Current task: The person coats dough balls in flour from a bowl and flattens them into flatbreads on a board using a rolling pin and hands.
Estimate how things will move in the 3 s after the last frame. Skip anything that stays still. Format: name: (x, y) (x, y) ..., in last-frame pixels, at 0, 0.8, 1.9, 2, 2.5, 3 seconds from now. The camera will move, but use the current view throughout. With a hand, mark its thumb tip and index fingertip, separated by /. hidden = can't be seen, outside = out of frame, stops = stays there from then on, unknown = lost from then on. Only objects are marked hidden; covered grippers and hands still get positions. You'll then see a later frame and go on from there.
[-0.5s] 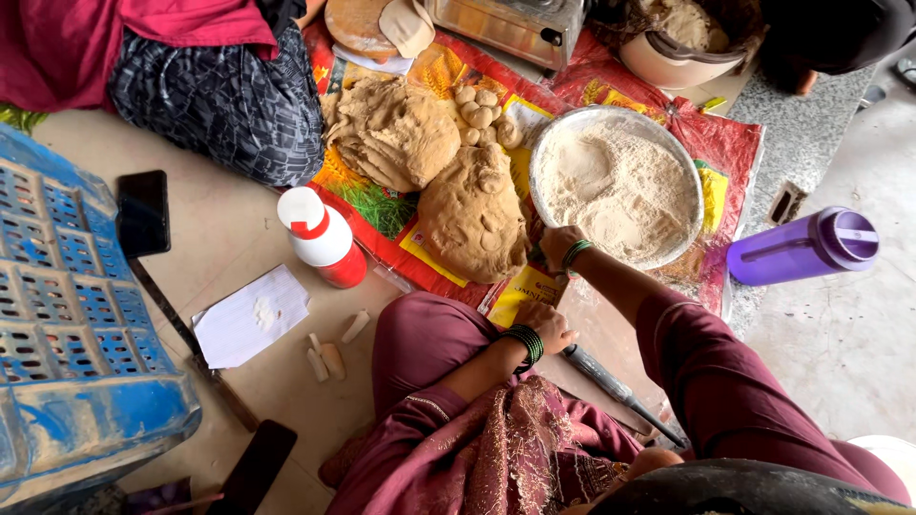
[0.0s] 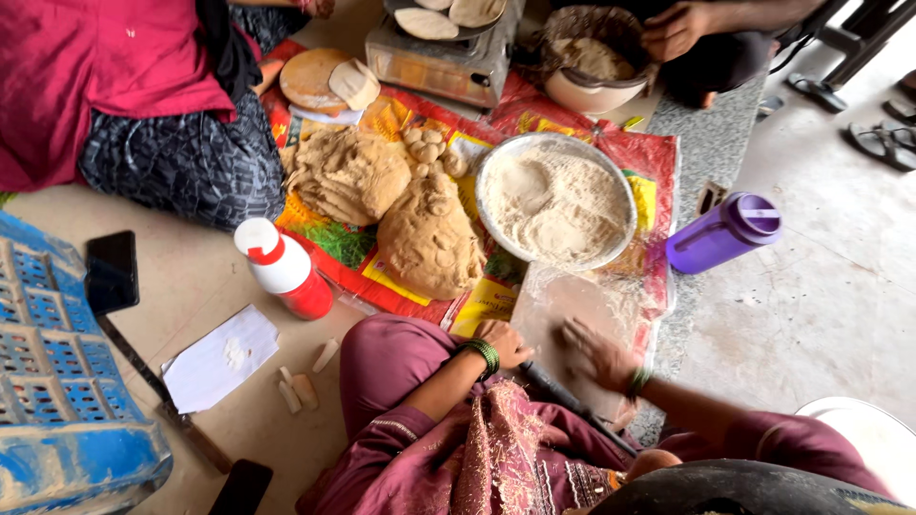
black rolling pin: (558, 396) (549, 396) (556, 384) (557, 369) (563, 355) (567, 347)
left hand: (532, 351)/(509, 350) (520, 355)/(501, 360) (521, 347)/(502, 352) (518, 341)/(499, 348) (505, 322)/(489, 336) (510, 310)/(495, 328)
right hand: (571, 363)/(564, 325) (565, 379)/(573, 336) (566, 362)/(571, 321) (578, 347)/(579, 317) (620, 272)/(615, 262) (589, 252)/(593, 229)

